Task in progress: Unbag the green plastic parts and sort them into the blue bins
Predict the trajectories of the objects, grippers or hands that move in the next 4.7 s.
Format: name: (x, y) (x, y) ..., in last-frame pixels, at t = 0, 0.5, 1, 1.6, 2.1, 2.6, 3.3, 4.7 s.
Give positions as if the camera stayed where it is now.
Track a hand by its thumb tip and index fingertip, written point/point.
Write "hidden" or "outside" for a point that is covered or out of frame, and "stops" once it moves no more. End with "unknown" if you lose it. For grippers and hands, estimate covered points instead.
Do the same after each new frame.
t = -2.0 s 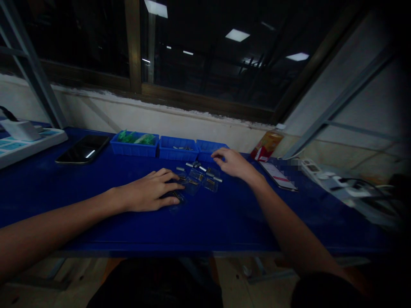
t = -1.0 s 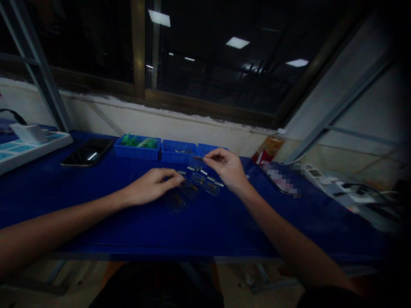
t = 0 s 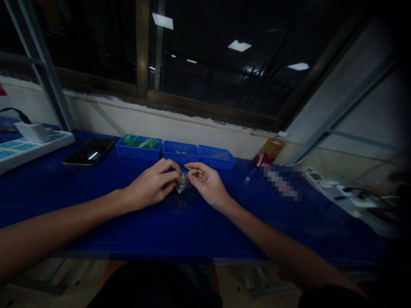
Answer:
small clear bag of parts: (182, 182) (260, 146) hidden hidden hidden hidden hidden hidden
small clear bag of parts: (177, 203) (177, 203) (175, 198) (180, 172) (181, 176) (175, 176) (183, 178) hidden
left hand: (175, 181)/(181, 184) (181, 199)/(179, 188) (176, 208)/(179, 191) (172, 171)/(171, 169) (179, 172)/(178, 177) (177, 172)/(174, 174) (181, 179)/(180, 182) (175, 200)/(184, 186)
right hand: (186, 175)/(184, 168) (253, 140)/(251, 136) (200, 166)/(198, 165) (196, 161)/(186, 178) (188, 178)/(180, 173) (180, 189)/(173, 181) (186, 178)/(182, 180) (209, 160)/(209, 155)

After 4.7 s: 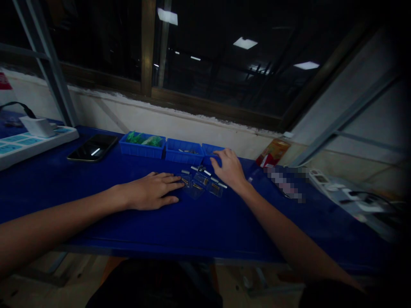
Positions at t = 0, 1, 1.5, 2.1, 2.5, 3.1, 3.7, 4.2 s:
small clear bag of parts: (186, 181) (190, 175) (184, 171) (184, 173) (185, 176) (183, 177) (182, 179) (176, 178)
left hand: (178, 199)/(187, 185) (184, 173)/(184, 186) (180, 172)/(178, 177) (181, 175)/(176, 182) (180, 169)/(180, 171) (179, 171)/(178, 173) (180, 165)/(178, 171) (178, 173)/(177, 161)
right hand: (212, 159)/(212, 154) (198, 166)/(197, 165) (191, 173)/(189, 174) (190, 174)/(190, 174) (191, 175)/(190, 180) (191, 176)/(187, 178) (187, 183)/(180, 180) (183, 187)/(177, 183)

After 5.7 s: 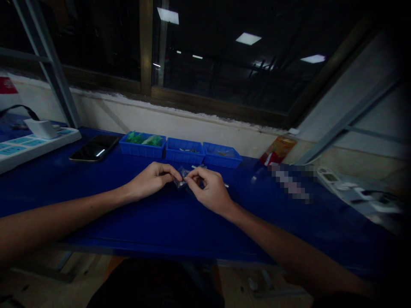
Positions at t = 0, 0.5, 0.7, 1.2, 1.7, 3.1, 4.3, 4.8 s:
left hand: (176, 178)/(183, 180) (182, 166)/(181, 185) (183, 176)/(180, 184) (176, 171)/(182, 173) (178, 174)/(184, 174) (175, 167)/(179, 168) (174, 167)/(182, 163) (179, 172)/(181, 163)
right hand: (188, 178)/(188, 181) (187, 184)/(184, 185) (185, 189)/(180, 187) (188, 169)/(185, 184) (192, 176)/(186, 172) (188, 179)/(184, 183) (184, 183)/(182, 185) (184, 178)/(182, 179)

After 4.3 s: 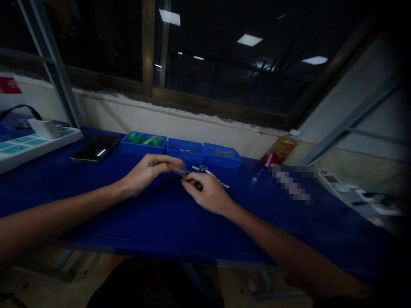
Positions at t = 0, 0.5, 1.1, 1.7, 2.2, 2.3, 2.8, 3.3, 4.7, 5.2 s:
left hand: (175, 167)/(182, 163) (179, 172)/(182, 163) (177, 160)/(181, 177) (179, 172)/(179, 171) (184, 182)/(182, 182) (182, 175)/(181, 182) (177, 173)/(177, 181) (179, 176)/(185, 175) (181, 214)/(194, 197) (181, 215)/(194, 197)
right hand: (185, 184)/(182, 186) (185, 178)/(183, 179) (193, 176)/(187, 176) (188, 176)/(183, 176) (190, 173)/(185, 171) (189, 176)/(183, 172) (188, 180)/(179, 175) (187, 177)/(187, 172) (193, 176)/(194, 176) (218, 158)/(212, 155)

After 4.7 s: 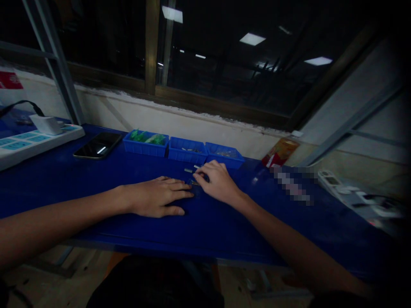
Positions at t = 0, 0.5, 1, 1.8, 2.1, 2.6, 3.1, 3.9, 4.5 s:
small clear bag of parts: (196, 188) (196, 188) (196, 188) (196, 188) (202, 172) (210, 160) (209, 165) (190, 174) (206, 158)
left hand: (183, 213)/(196, 196) (183, 213)/(196, 197) (182, 213)/(194, 196) (181, 213)/(195, 197) (184, 203)/(194, 186) (185, 188)/(191, 177) (189, 187)/(191, 187) (185, 172)/(183, 172) (184, 165)/(184, 175)
right hand: (196, 175)/(196, 176) (221, 158)/(214, 154) (190, 187)/(189, 183) (199, 187)/(193, 185) (207, 168)/(207, 166) (213, 160)/(216, 155) (210, 163)/(218, 164) (197, 172)/(194, 178) (213, 162)/(210, 163)

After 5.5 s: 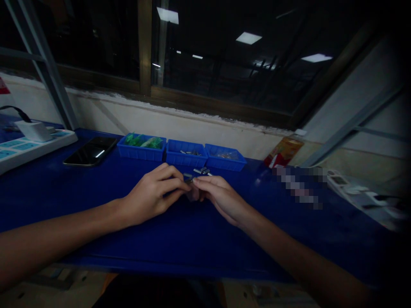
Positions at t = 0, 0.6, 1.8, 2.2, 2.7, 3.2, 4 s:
small clear bag of parts: (193, 190) (189, 186) (189, 190) (191, 182) (189, 176) (184, 187) (185, 184)
left hand: (183, 190)/(190, 191) (186, 180)/(184, 187) (186, 180)/(182, 187) (180, 189)/(185, 190) (184, 177)/(184, 186) (181, 182)/(184, 174) (176, 182)/(185, 186)
right hand: (192, 178)/(193, 195) (200, 187)/(184, 182) (202, 184)/(188, 181) (196, 173)/(191, 186) (195, 180)/(191, 181) (195, 189)/(184, 184) (189, 184)/(190, 182)

